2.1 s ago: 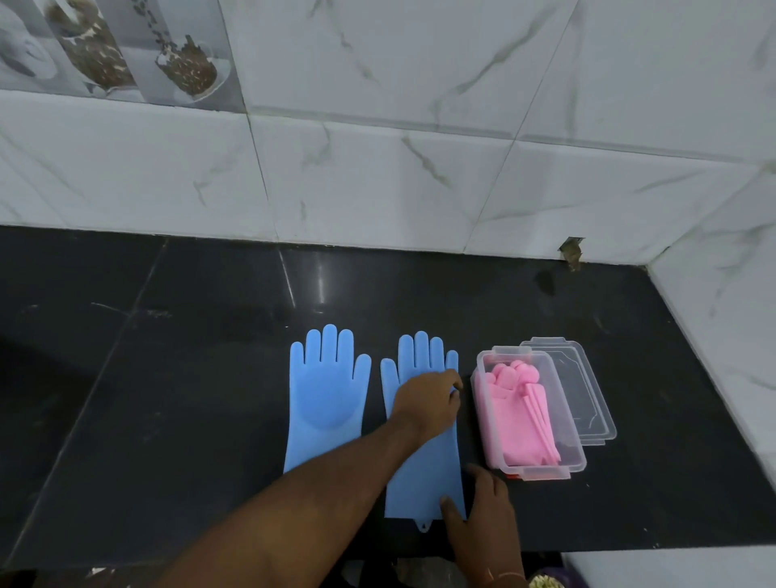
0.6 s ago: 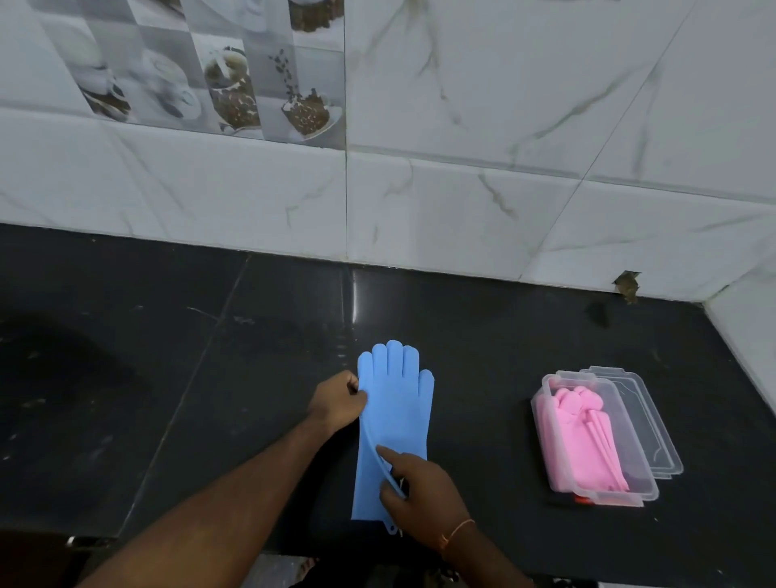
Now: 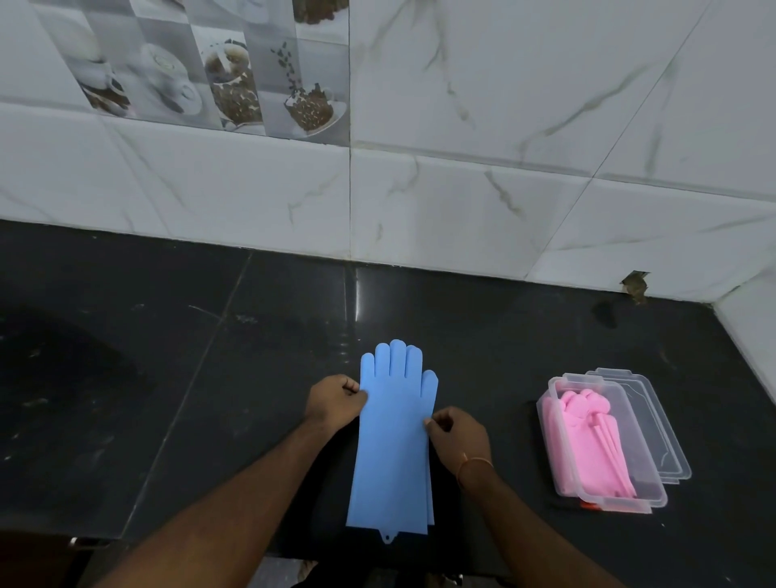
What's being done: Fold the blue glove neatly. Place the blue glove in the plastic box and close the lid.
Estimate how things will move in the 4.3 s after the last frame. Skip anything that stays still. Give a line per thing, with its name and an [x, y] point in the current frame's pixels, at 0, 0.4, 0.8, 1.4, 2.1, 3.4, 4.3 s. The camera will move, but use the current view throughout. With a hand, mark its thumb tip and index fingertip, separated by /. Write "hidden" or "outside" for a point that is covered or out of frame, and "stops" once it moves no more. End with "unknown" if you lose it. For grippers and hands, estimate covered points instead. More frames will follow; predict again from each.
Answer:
blue rubber glove: [394, 436] [398, 431] [394, 431] [396, 433] [400, 439] [408, 397] [609, 435]
left hand: [362, 394]/[361, 398] [365, 390]/[363, 394] [361, 384]/[360, 393] [357, 451]/[368, 442] [359, 455]/[366, 453] [407, 405]/[406, 380] [579, 408]/[562, 390]
right hand: [426, 420]/[431, 423] [435, 406]/[439, 417] [432, 408]/[436, 420] [438, 455]/[425, 441] [438, 471]/[426, 459] [427, 400]/[445, 389] [628, 425]/[629, 412]

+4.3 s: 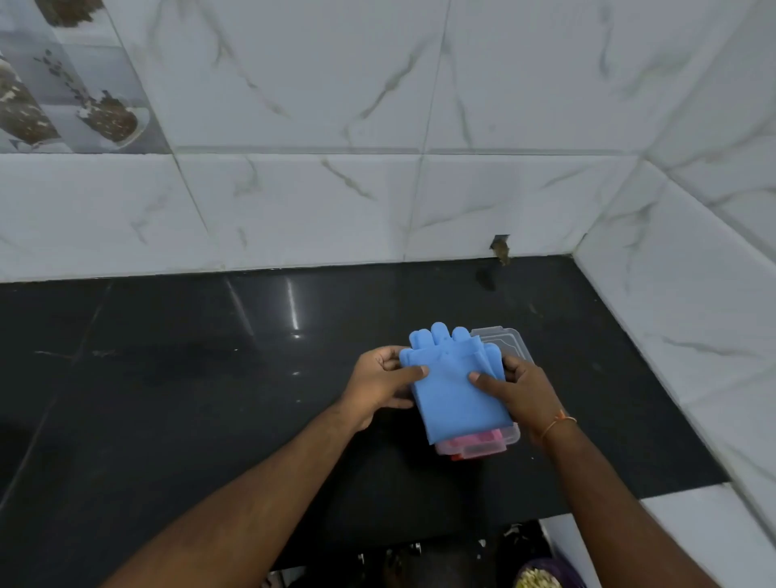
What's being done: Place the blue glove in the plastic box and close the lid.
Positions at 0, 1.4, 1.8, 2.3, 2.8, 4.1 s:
blue rubber glove: [456, 388] [454, 405] [456, 400] [315, 394] stops
clear plastic box: [473, 434] [473, 434] [473, 434] [469, 394] [344, 393] [308, 391]
clear plastic lid: [509, 348] [509, 348] [509, 348] [509, 348] [509, 348] [510, 370]
left hand: [427, 369]/[417, 356] [457, 387]/[466, 381] [465, 370]/[472, 370] [427, 350]/[431, 354] [286, 379]/[281, 405] [447, 322]/[446, 294]
right hand: [471, 375]/[475, 363] [457, 419]/[453, 390] [464, 410]/[461, 390] [499, 423]/[507, 428] [392, 379]/[391, 376] [517, 408]/[527, 408]

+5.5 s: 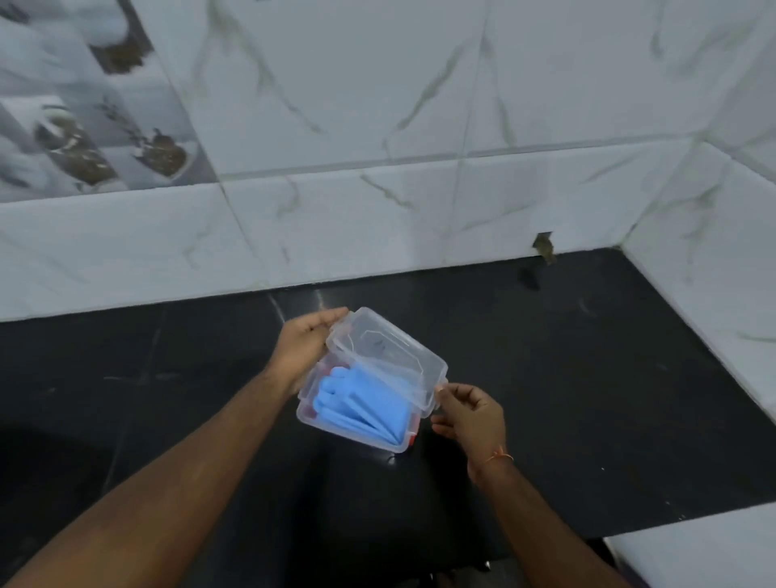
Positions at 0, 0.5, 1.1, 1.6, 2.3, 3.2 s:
clear plastic box: [360, 406] [360, 406] [356, 410] [337, 416] [333, 415] [324, 434]
clear plastic lid: [386, 358] [373, 390] [367, 399] [349, 406] [346, 408] [338, 425]
left hand: [344, 322]/[347, 315] [325, 379]/[316, 369] [310, 386]/[300, 390] [283, 400]/[275, 405] [278, 398]/[278, 384] [301, 415]/[292, 375]
right hand: [437, 389]/[441, 392] [410, 406]/[417, 399] [401, 411]/[405, 409] [374, 409]/[400, 403] [377, 401]/[389, 375] [341, 410]/[347, 370]

